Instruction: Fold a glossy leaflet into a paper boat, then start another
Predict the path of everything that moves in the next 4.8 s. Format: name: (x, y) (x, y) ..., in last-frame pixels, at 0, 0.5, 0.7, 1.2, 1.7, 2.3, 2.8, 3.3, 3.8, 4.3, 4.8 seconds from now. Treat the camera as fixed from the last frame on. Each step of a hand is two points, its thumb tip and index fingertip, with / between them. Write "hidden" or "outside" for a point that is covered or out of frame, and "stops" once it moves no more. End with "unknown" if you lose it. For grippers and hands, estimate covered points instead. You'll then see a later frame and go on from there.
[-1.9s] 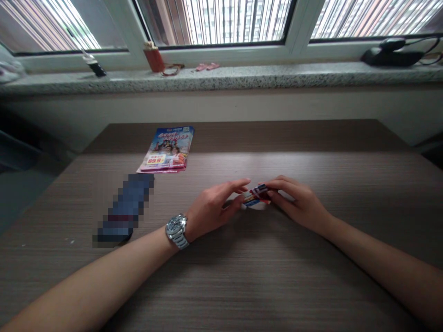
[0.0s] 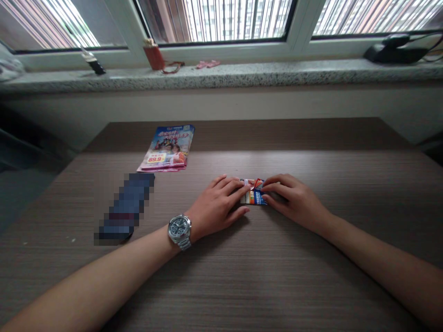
folded colorful glossy leaflet: (253, 193) (258, 199) (258, 200) (258, 198) (260, 200) (255, 212) (249, 196) stops
left hand: (248, 209)/(252, 188) (252, 216)/(258, 198) (251, 216)/(257, 199) (251, 220)/(262, 203) (251, 218)/(262, 205) (248, 204)/(251, 199) (240, 196)/(247, 191) (241, 196)/(247, 193) (249, 206)/(256, 194) (246, 206)/(256, 196) (250, 210)/(255, 197)
right hand: (266, 197)/(261, 194) (269, 195)/(259, 193) (268, 195)/(258, 192) (264, 199)/(257, 193) (266, 198)/(262, 196) (261, 210)/(254, 207) (260, 210)/(248, 200) (263, 209)/(251, 204) (265, 209)/(250, 202) (267, 208)/(251, 201) (263, 205)/(252, 200)

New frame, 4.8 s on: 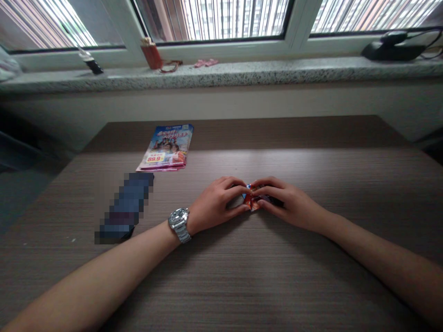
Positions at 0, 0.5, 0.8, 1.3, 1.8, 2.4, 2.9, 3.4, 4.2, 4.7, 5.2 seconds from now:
left hand: (249, 208)/(254, 195) (250, 207)/(254, 196) (250, 208)/(254, 195) (250, 209)/(254, 197) (250, 209)/(253, 198) (250, 209)/(253, 197) (248, 208)/(254, 197) (249, 209)/(254, 198) (249, 208)/(254, 198) (249, 207)/(254, 196) (245, 201)/(248, 188)
right hand: (262, 203)/(251, 198) (257, 201)/(254, 200) (257, 200)/(256, 201) (256, 199)/(258, 202) (255, 200)/(257, 200) (265, 208)/(254, 203) (266, 212)/(253, 208) (267, 215)/(253, 210) (267, 217)/(253, 213) (266, 215)/(250, 208) (265, 211)/(248, 198)

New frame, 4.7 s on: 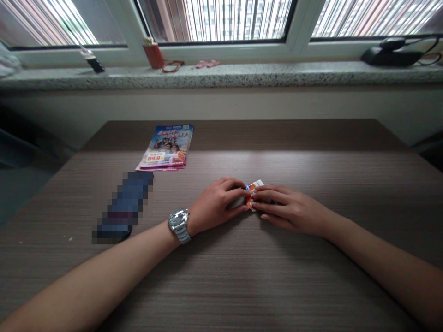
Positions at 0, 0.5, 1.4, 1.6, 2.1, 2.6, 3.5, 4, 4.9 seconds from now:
folded colorful glossy leaflet: (252, 196) (249, 190) (250, 182) (250, 182) (251, 184) (254, 188) (255, 188) (257, 187) (253, 187)
left hand: (248, 208)/(254, 197) (245, 202)/(248, 189) (246, 215)/(254, 195) (247, 216)/(255, 195) (249, 224)/(258, 197) (252, 229)/(263, 200) (251, 227)/(264, 200) (251, 226)/(260, 201) (253, 220)/(262, 196)
right hand: (265, 217)/(250, 209) (264, 212)/(248, 199) (264, 205)/(252, 189) (263, 205)/(251, 187) (261, 203)/(252, 177) (258, 202)/(251, 175) (261, 202)/(253, 174) (271, 192)/(261, 169) (262, 204)/(255, 175)

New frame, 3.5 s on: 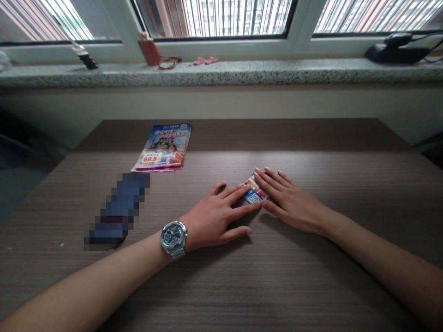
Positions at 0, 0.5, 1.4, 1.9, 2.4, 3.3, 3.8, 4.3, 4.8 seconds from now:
left hand: (251, 231)/(264, 203) (250, 231)/(260, 204) (253, 224)/(261, 199) (255, 233)/(261, 201) (254, 234)/(260, 204) (258, 239)/(260, 206) (256, 238)/(259, 208) (255, 237)/(261, 206) (253, 233)/(263, 205)
right hand: (261, 205)/(253, 176) (272, 195)/(261, 170) (262, 208)/(255, 177) (258, 215)/(249, 183) (256, 205)/(247, 181) (254, 204)/(245, 180) (252, 205)/(245, 181) (256, 198)/(253, 172) (272, 190)/(259, 171)

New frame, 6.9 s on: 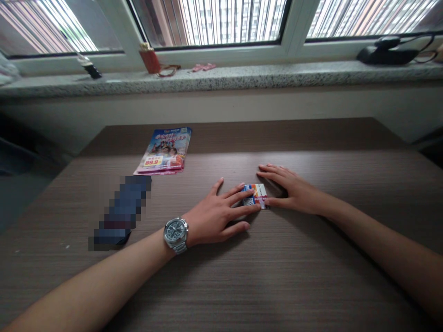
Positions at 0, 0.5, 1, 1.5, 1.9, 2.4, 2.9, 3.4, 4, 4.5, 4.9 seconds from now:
right hand: (265, 201)/(256, 175) (267, 206)/(256, 174) (267, 209)/(257, 175) (258, 214)/(247, 182) (256, 216)/(245, 184) (259, 212)/(251, 182) (261, 211)/(252, 182) (263, 213)/(252, 204) (265, 211)/(250, 205) (266, 211)/(251, 208) (265, 208)/(253, 205)

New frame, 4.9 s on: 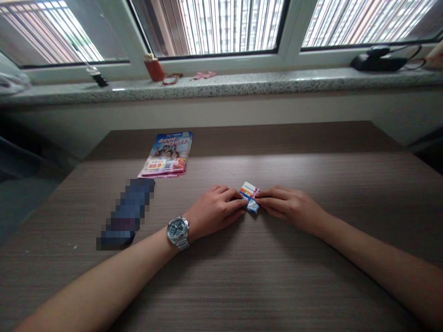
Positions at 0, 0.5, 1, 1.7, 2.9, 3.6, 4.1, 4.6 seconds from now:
folded colorful glossy leaflet: (250, 198) (251, 199) (251, 203) (251, 205) stops
left hand: (244, 212)/(249, 203) (245, 209)/(246, 203) (243, 205)/(241, 203) (241, 201)/(247, 191) (245, 206)/(251, 199) (242, 207)/(251, 201) stops
right hand: (265, 209)/(254, 206) (264, 204)/(256, 203) (263, 204)/(257, 203) (259, 197)/(256, 197) (259, 209)/(249, 204) (262, 208)/(248, 202) (262, 206)/(260, 205) (263, 204)/(266, 207)

